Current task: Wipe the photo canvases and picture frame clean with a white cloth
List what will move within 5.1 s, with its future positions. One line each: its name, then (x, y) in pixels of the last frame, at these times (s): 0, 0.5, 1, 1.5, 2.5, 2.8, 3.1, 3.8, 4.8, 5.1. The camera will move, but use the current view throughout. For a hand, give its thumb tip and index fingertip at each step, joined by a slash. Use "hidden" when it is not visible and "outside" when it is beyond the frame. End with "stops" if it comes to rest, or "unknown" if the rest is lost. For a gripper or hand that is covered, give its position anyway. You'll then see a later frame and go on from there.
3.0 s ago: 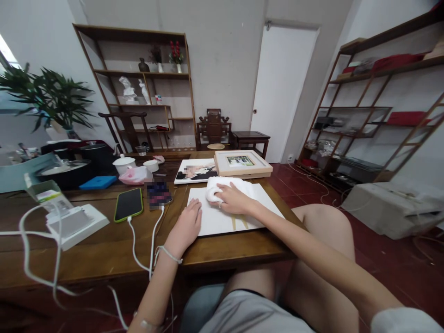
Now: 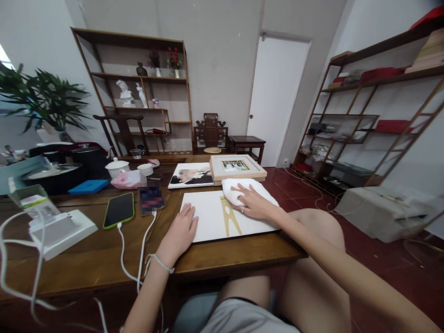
white cloth: (243, 192) (261, 220) (246, 194) (258, 220) (244, 213) (233, 193) (237, 212) (226, 194) (218, 200) (226, 232)
right hand: (236, 207)/(238, 207) (271, 249)/(266, 252) (241, 212)/(248, 213) (263, 244)/(264, 246) (240, 235)/(241, 236) (222, 206)/(224, 207) (226, 234)/(229, 234) (215, 206)/(217, 204) (204, 218)/(205, 214) (211, 267)/(212, 260)

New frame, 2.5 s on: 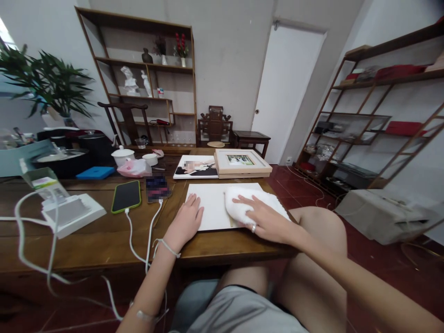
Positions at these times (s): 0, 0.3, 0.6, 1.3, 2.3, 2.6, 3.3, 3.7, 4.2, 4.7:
white cloth: (248, 205) (238, 186) (241, 204) (231, 186) (223, 191) (231, 222) (218, 202) (226, 200) (217, 202) (212, 189)
left hand: (202, 208)/(202, 200) (202, 208)/(203, 200) (202, 208)/(203, 200) (202, 208)/(202, 199) (200, 207)/(202, 199) (198, 208)/(202, 200) (197, 206)/(202, 197) (200, 204)/(204, 197) (201, 197)/(199, 183) (203, 207)/(205, 199)
right hand: (244, 226)/(244, 227) (227, 198)/(228, 199) (231, 224)/(233, 225) (220, 197)/(222, 196) (210, 207)/(210, 204) (217, 253)/(217, 248) (206, 220)/(209, 218) (219, 209)/(222, 211) (206, 226)/(206, 227) (210, 198)/(207, 194)

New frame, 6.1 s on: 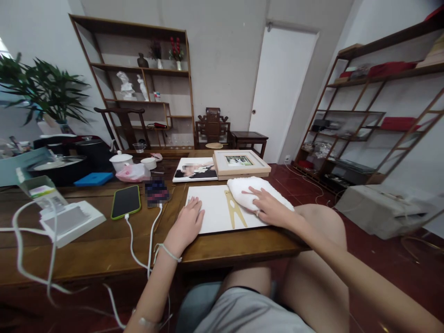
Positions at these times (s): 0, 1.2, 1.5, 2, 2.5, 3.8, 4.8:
white cloth: (253, 193) (250, 190) (249, 190) (263, 212) (239, 191) (231, 210) (227, 204)

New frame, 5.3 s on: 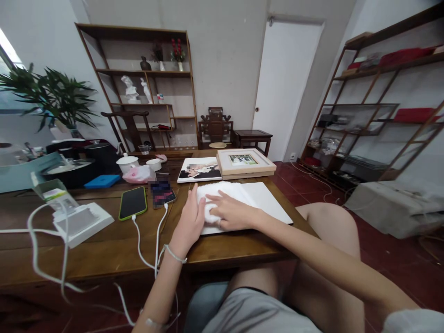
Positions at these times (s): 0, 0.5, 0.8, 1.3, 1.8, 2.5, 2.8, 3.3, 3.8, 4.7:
white cloth: (219, 201) (232, 196) (212, 187) (248, 184) (257, 186) (270, 211) (251, 186) (271, 214) (250, 186) (236, 188)
left hand: (203, 199)/(198, 186) (209, 210)/(210, 204) (209, 211)/(212, 201) (208, 212)/(210, 204) stops
right hand: (220, 220)/(215, 222) (228, 206)/(232, 208) (198, 196)/(205, 197) (251, 185)/(251, 188) (270, 195)/(262, 199) (295, 232)/(284, 236) (264, 197)/(259, 199) (295, 232)/(287, 237) (256, 198)/(250, 200) (245, 202)/(234, 204)

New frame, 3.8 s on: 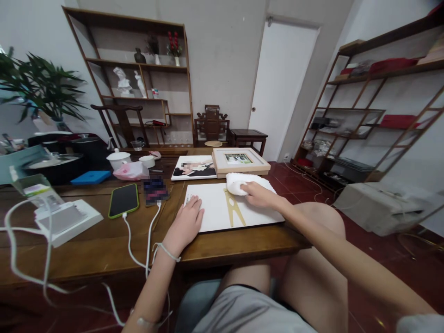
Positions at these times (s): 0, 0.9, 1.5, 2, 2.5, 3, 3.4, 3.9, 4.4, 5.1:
white cloth: (245, 185) (231, 187) (240, 218) (224, 186) (232, 219) (220, 187) (225, 219) (210, 188) (233, 183) (248, 183)
left hand: (202, 210)/(204, 203) (202, 210)/(204, 202) (202, 210)/(203, 202) (202, 210)/(203, 202) (200, 210)/(203, 202) (191, 209)/(199, 196) (193, 205)/(203, 194) (202, 209)/(209, 202) stops
right hand: (251, 197)/(244, 199) (239, 201)/(228, 203) (246, 246)/(232, 247) (215, 201)/(215, 200) (236, 245)/(228, 244) (207, 200)/(207, 198) (229, 246)/(221, 243) (207, 199)/(203, 194) (235, 187)/(229, 186) (262, 194)/(251, 196)

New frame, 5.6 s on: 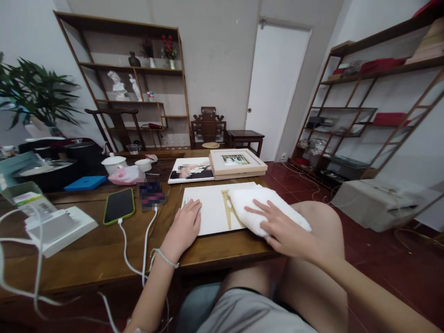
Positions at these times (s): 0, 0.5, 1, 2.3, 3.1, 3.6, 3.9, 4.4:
white cloth: (262, 209) (251, 198) (261, 210) (258, 207) (250, 213) (233, 187) (230, 204) (222, 191)
right hand: (271, 235)/(264, 240) (253, 215)/(254, 216) (267, 229)/(263, 233) (269, 220)/(267, 224) (268, 236)/(252, 238) (238, 198)/(230, 200) (241, 224)/(228, 224) (231, 205)/(222, 205)

